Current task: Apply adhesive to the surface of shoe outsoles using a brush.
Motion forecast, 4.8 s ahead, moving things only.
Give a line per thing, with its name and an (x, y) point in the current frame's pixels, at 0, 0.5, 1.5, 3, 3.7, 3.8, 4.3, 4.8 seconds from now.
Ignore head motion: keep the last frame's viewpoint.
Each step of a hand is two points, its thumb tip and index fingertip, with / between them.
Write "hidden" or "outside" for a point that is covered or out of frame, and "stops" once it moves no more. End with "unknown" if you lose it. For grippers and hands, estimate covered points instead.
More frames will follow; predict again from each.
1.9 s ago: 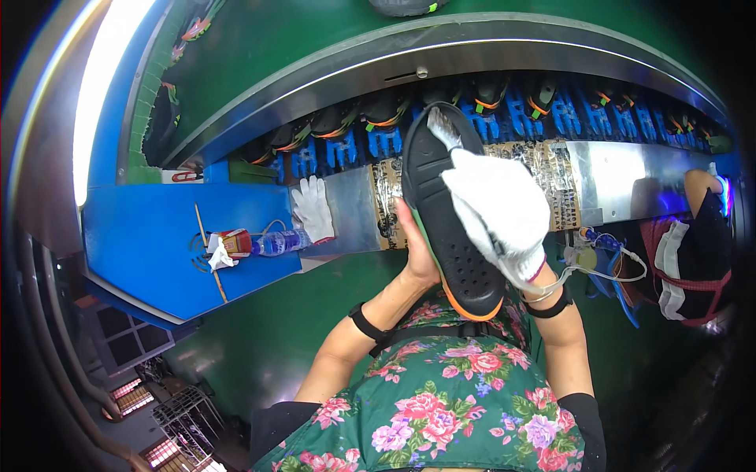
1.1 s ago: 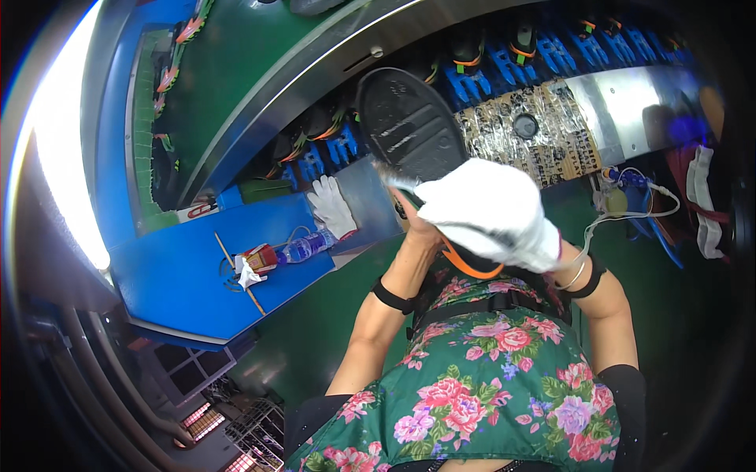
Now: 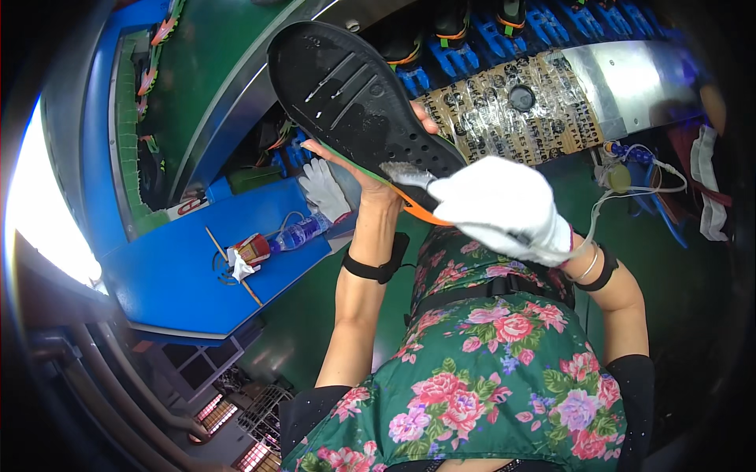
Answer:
adhesive brush with feed tube: (431, 183) (445, 184) (465, 184) (489, 126) (508, 139) (501, 130) (438, 107) (458, 83)
black outsole with orange-green trim: (364, 118) (344, 114) (370, 108) (433, 155) (452, 118) (448, 126) (453, 110) (425, 107)
left hand: (293, 153)/(389, 87) (273, 167)/(372, 87) (285, 132)/(392, 68) (399, 121)/(449, 123) (390, 152)/(444, 118) (400, 155)/(446, 116) (407, 147)/(472, 121) (376, 126)/(455, 88)
right hand: (460, 218)/(446, 210) (466, 209)/(462, 197) (486, 202)/(480, 191) (504, 149)/(497, 132) (525, 177)/(525, 158) (523, 176)/(518, 155) (473, 163)/(443, 132) (495, 150)/(474, 117)

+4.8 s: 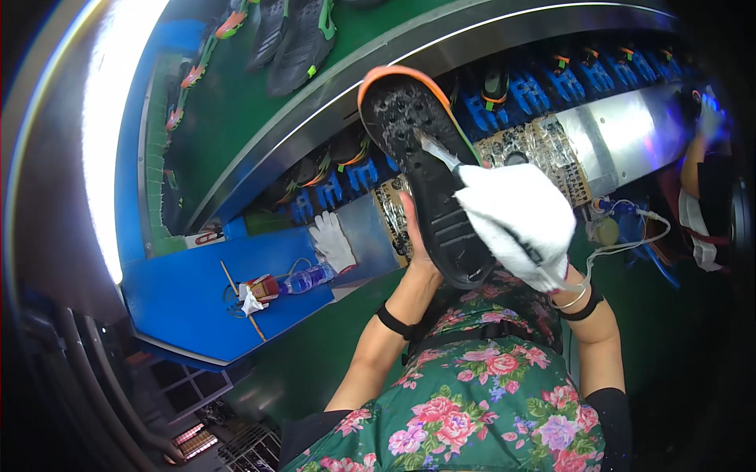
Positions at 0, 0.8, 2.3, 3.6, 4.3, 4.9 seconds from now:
adhesive brush with feed tube: (455, 165) (434, 237) (434, 254) (477, 228) (464, 236) (468, 211)
black outsole with orange-green trim: (429, 177) (393, 156) (431, 167) (229, 239) (184, 202) hidden
left hand: (387, 191)/(455, 161) (356, 173)/(429, 122) (376, 161)/(433, 147) (215, 273)/(238, 217) (198, 181)/(162, 215) (201, 150)/(180, 159)
right hand: (481, 220)/(465, 194) (454, 272)/(436, 261) (460, 276)/(451, 268) (495, 229)/(491, 214) (476, 236)/(472, 224) (479, 214)/(478, 203)

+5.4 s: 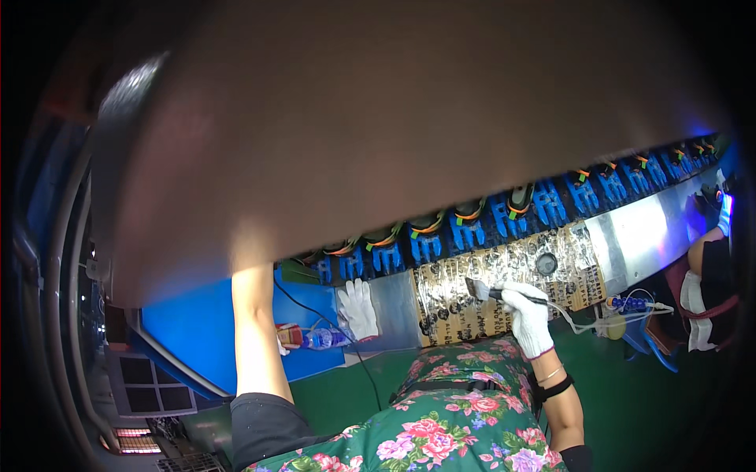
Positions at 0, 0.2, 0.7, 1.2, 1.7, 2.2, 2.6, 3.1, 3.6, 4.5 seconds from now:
adhesive brush with feed tube: (497, 293) (491, 293) (521, 278) (467, 303) (462, 297) (455, 310) (479, 290) (464, 320) (475, 321) (482, 334)
black outsole with orange-green trim: hidden hidden (286, 287) (454, 343) (463, 315) (468, 319) (472, 313) (461, 298) (447, 293) (429, 269)
left hand: (313, 145)/(302, 132) (314, 148)/(308, 139) (225, 320)/(221, 314) (400, 289)/(444, 287) (402, 304)/(466, 283) (420, 313)/(478, 290) (418, 304)/(471, 277) (423, 307)/(477, 295) (404, 294)/(479, 290) (371, 277)/(464, 260)
right hand: (508, 295)/(507, 286) (504, 294)/(503, 283) (535, 278)/(528, 265) (483, 308)/(475, 287) (482, 309)/(477, 300) (486, 332)/(475, 313) (491, 332)/(484, 318) (481, 344)/(468, 335) (484, 353)/(475, 342) (495, 357)/(491, 348)

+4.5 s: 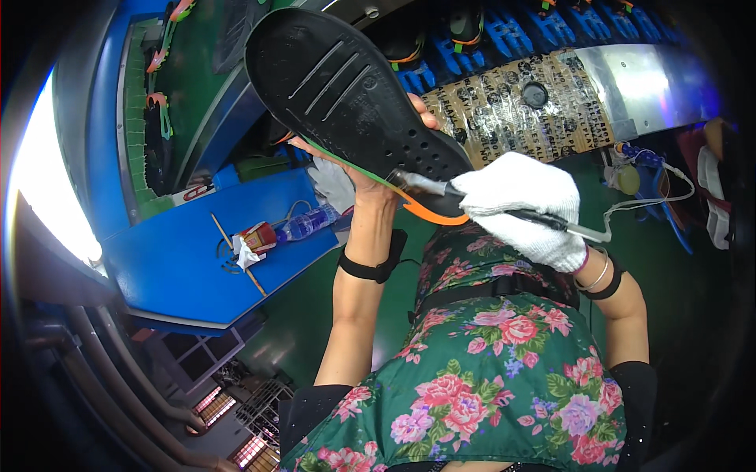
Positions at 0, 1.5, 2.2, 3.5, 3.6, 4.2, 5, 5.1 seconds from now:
adhesive brush with feed tube: (451, 190) (475, 181) (451, 234) (491, 143) (492, 143) (450, 112) (448, 87) (433, 117)
black outsole with orange-green trim: (357, 116) (365, 97) (419, 107) (447, 120) (448, 122) (467, 126) (443, 118) (438, 112)
left hand: (289, 150)/(403, 93) (287, 134)/(390, 61) (321, 90)/(441, 67) (385, 144)/(441, 122) (382, 151)/(442, 126) (421, 149)/(484, 127) (398, 138)/(465, 109) (401, 134)/(468, 109)
right hand: (477, 221)/(466, 210) (492, 202)/(490, 189) (483, 253)/(463, 239) (515, 177)/(511, 164) (515, 177)/(512, 164) (496, 173)/(472, 135) (477, 147)/(454, 117) (475, 155)/(453, 128)

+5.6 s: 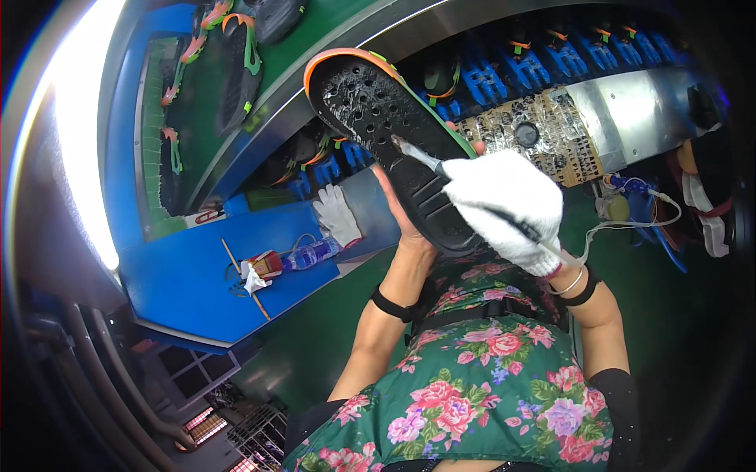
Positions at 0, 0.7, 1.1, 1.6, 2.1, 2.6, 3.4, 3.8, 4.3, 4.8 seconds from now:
adhesive brush with feed tube: (441, 168) (434, 197) (428, 244) (429, 234) (424, 266) (432, 198) (469, 186) (517, 161) (453, 190) (414, 124)
black outsole with orange-green trim: (399, 147) (378, 141) (385, 146) (404, 154) (420, 151) (339, 210) (204, 175) (175, 168) stops
black outsole with orange-green trim: (240, 77) (240, 77) (240, 77) (240, 77) (240, 77) (240, 77) (207, 144) (306, 256) (451, 230) (431, 195)
left hand: (362, 167)/(431, 119) (341, 160)/(413, 108) (336, 165)/(417, 118) (346, 160)/(429, 138) (373, 160)/(420, 146) (322, 238)/(383, 188) (224, 136)/(219, 143) (252, 219)/(251, 205) (403, 209)/(478, 201) (377, 200)/(439, 157)
right hand: (466, 204)/(456, 192) (457, 233)/(445, 226) (451, 267)/(440, 264) (454, 259)/(446, 251) (456, 279)/(440, 272) (453, 203)/(447, 192) (486, 185)/(482, 171) (540, 162)/(531, 143) (478, 197)/(468, 172) (442, 181)/(423, 160)

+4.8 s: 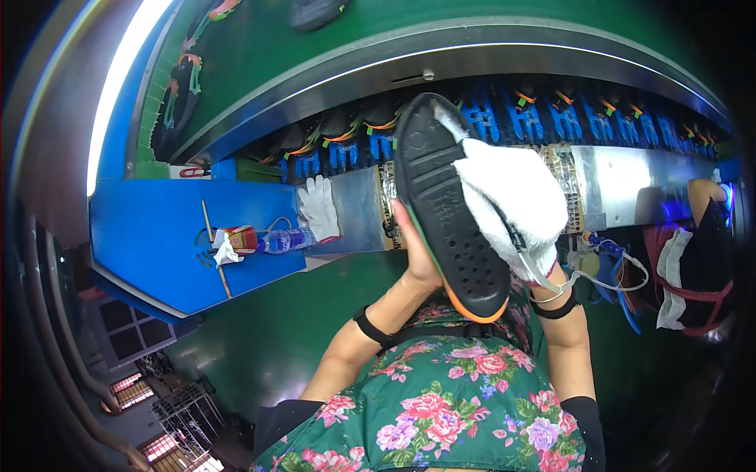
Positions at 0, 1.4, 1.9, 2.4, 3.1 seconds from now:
adhesive brush with feed tube: (464, 142) (444, 192) (434, 231) (442, 228) (441, 242)
black outsole with orange-green trim: (449, 210) (416, 186) (415, 174) (404, 159) (401, 145)
left hand: (386, 201)/(455, 177) (367, 186)/(424, 166) (353, 176)/(446, 172) (328, 165)/(430, 142) (312, 160)/(427, 134)
right hand: (470, 200)/(465, 176) (462, 237)/(454, 215) (446, 263)/(434, 253) (458, 263)/(453, 247) (458, 269)/(456, 263)

